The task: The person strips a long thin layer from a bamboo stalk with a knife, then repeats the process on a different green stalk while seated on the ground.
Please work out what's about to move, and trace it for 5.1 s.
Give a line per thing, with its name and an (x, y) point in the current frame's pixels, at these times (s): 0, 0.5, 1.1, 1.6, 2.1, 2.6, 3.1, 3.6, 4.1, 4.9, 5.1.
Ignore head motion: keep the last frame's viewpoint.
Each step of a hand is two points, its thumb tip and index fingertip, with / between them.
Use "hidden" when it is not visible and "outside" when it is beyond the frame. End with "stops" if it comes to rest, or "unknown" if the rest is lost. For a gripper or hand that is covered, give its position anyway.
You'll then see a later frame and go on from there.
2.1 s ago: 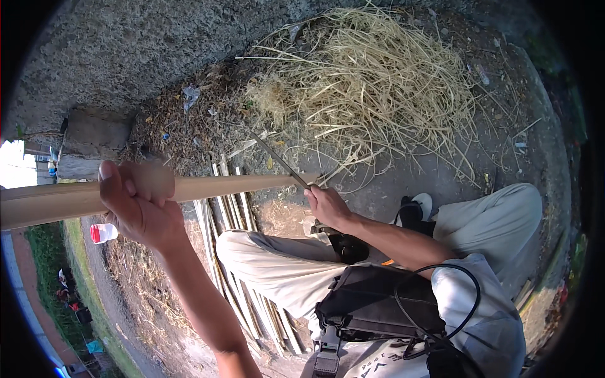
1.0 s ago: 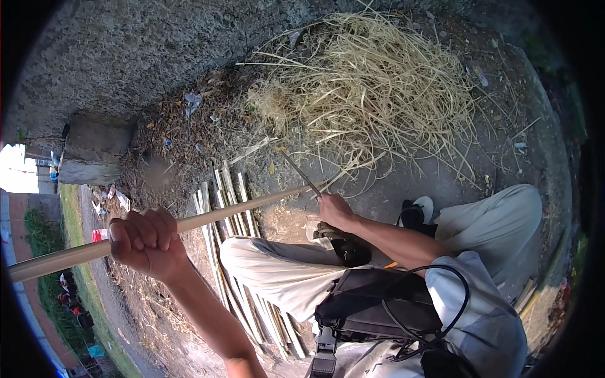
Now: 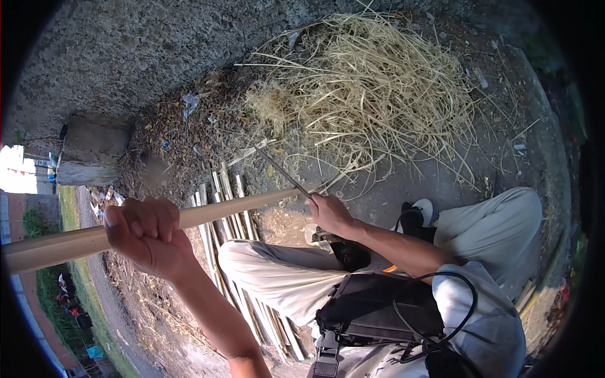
long split bamboo slat: (189, 218) (193, 226) (180, 237) (183, 238) (178, 230) (176, 240) (176, 238) (177, 241) (196, 251) (176, 244) (175, 247)
long knife with wooden handle: (290, 179) (288, 176) (310, 182) (308, 191) (314, 192) (330, 193) (338, 194) (273, 186) (285, 180) (316, 191) (329, 193)
left hand: (106, 211)/(135, 234) (106, 226)/(136, 248) (105, 238)/(132, 254) (105, 241)/(135, 256) (101, 230)/(127, 246) (107, 243)/(131, 259) (106, 242)/(133, 252) (104, 247)/(131, 263) (127, 266)/(154, 278) (107, 249)/(134, 261) (108, 252)/(133, 261)
right hand: (312, 201)/(315, 202) (309, 202)/(313, 202) (327, 200)/(329, 200) (326, 207)/(328, 205) (340, 211)/(341, 209) (342, 206)/(344, 208) (354, 207)/(356, 210) (304, 207)/(308, 207) (308, 205)/(311, 205) (335, 212)/(337, 210) (344, 211)/(344, 209)

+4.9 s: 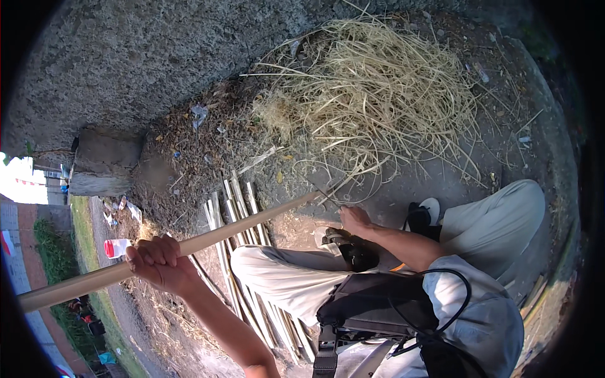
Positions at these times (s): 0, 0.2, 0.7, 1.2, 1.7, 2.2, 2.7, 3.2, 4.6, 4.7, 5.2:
long split bamboo slat: (191, 246) (189, 248) (193, 241) (190, 240) (193, 238) (198, 246) (192, 254) (191, 255) (189, 256) (189, 259) (190, 261)
long knife with wooden handle: (325, 195) (338, 197) (346, 194) (349, 199) (347, 201) (339, 199) (338, 198) (337, 200) (343, 198) (342, 200) (350, 197)
left hand: (126, 251)/(151, 262) (127, 253)/(150, 262) (128, 241)/(152, 249) (126, 238)/(146, 247) (129, 228)/(151, 244) (131, 250)/(150, 254) (129, 262)/(150, 267) (131, 259)/(149, 264) (129, 265)/(151, 276) (129, 267)/(150, 278) (133, 269)/(155, 278)
right hand: (345, 215)/(346, 213) (353, 214)/(354, 211) (360, 215)/(361, 212) (362, 215)/(364, 216) (358, 217)/(362, 219) (349, 215)/(352, 217) (351, 213)/(353, 214) (351, 218)/(353, 218) (353, 211)/(355, 212) (354, 211)/(356, 214) (364, 211)/(367, 213)

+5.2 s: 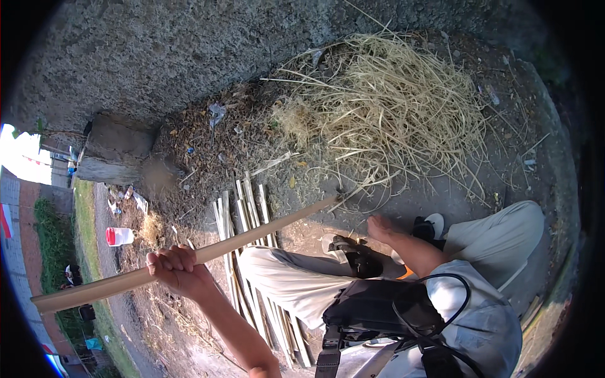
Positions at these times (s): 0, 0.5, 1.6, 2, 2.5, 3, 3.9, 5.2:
long split bamboo slat: (204, 254) (197, 221) (243, 185) (228, 189) (221, 193) (220, 191) (160, 156) (190, 99)
long knife with wooden handle: (357, 207) (359, 189) (333, 192) (327, 194) (322, 188) (315, 183) (293, 170) (428, 120)
left hand: (145, 257)/(167, 268) (161, 208)/(174, 210) (157, 162)/(192, 176) (148, 173)/(178, 189) (142, 182)/(171, 196) (144, 176)/(175, 191) (176, 141)/(190, 162) (220, 90)/(194, 76)
right hand: (370, 222)/(372, 224) (366, 204)/(372, 207) (339, 205)/(344, 210) (332, 213)/(338, 216) (329, 211)/(333, 212) (327, 209)/(330, 212) (306, 213)/(318, 207) (426, 153)/(424, 158)

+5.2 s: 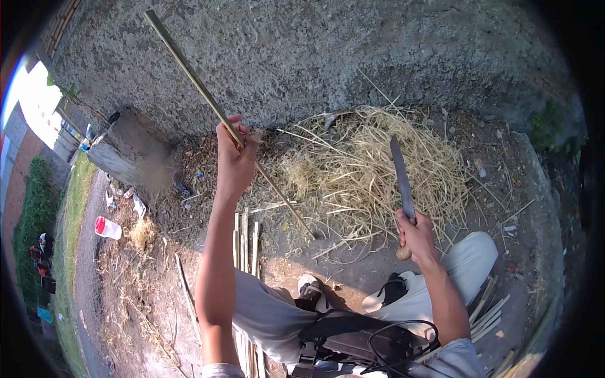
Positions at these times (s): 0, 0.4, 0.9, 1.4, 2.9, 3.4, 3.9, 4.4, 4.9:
long split bamboo slat: (232, 132) (247, 136) (237, 145) stops
long knife with wooden handle: (404, 184) (407, 188) (425, 192) (411, 193) (398, 195) stops
left hand: (254, 133)/(238, 117) (273, 141)/(248, 125) (241, 150)/(234, 142) (243, 155)/(236, 149) (244, 161)/(240, 153) (243, 159)/(238, 153) (244, 158)/(239, 153) (244, 157)/(239, 151) (243, 158)/(238, 157)
right hand: (399, 211)/(397, 215) (403, 211)/(404, 220) (419, 215)/(420, 220) (409, 216)/(412, 223) (398, 218)/(400, 223) stops

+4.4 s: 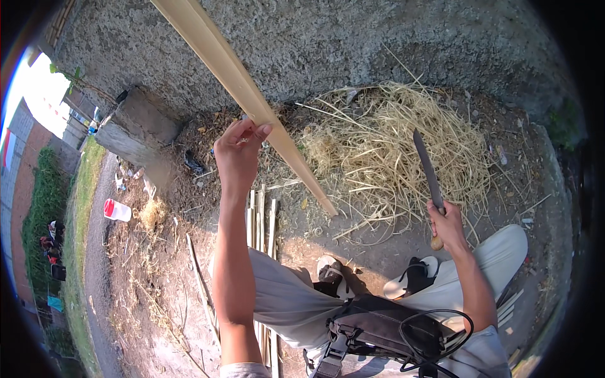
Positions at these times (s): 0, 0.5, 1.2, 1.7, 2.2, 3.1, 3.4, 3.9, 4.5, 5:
long split bamboo slat: (263, 114) (262, 115) (265, 120) (265, 122) (266, 121) (267, 122) (263, 117) (240, 106) (253, 90) (269, 86)
left hand: (271, 123)/(264, 117) (268, 124)/(262, 124) (273, 135)/(254, 111) (271, 135)/(261, 116) (273, 136)/(264, 118) (276, 135)/(267, 119) (271, 120)/(255, 103) (201, 49)/(211, 51) outside outside

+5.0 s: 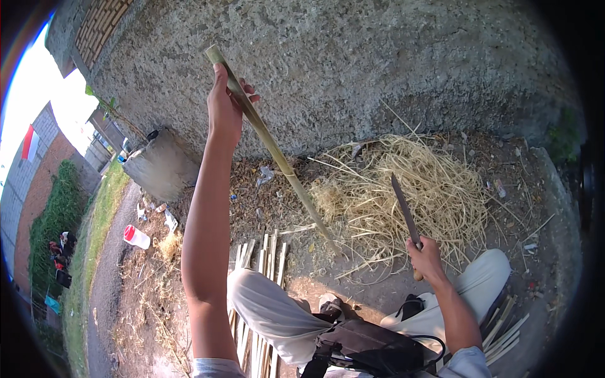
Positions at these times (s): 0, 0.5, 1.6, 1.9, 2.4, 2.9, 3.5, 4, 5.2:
long split bamboo slat: (275, 153) (280, 152) (295, 161) (295, 162) (280, 168) (262, 177) (263, 187) (273, 190) (241, 207)
long knife with wooden handle: (407, 216) (406, 217) (323, 188) (317, 185) (314, 205) (294, 200) (318, 225) (311, 216) (341, 261)
left hand: (215, 63)/(239, 75) (245, 54)/(247, 75) (275, 68)/(273, 89) (270, 68)/(269, 88) (243, 75)/(242, 95) (208, 88)/(206, 106) (194, 90)/(192, 105) (202, 100)/(204, 105) (132, 137)/(143, 141)
right hand: (408, 241)/(409, 244) (407, 242)/(409, 247) (329, 196)/(328, 210) (326, 208)/(325, 224) (325, 234)/(327, 245) (305, 236)/(308, 246) (321, 249)/(324, 258) (315, 244)/(317, 250) (343, 276)/(346, 282)

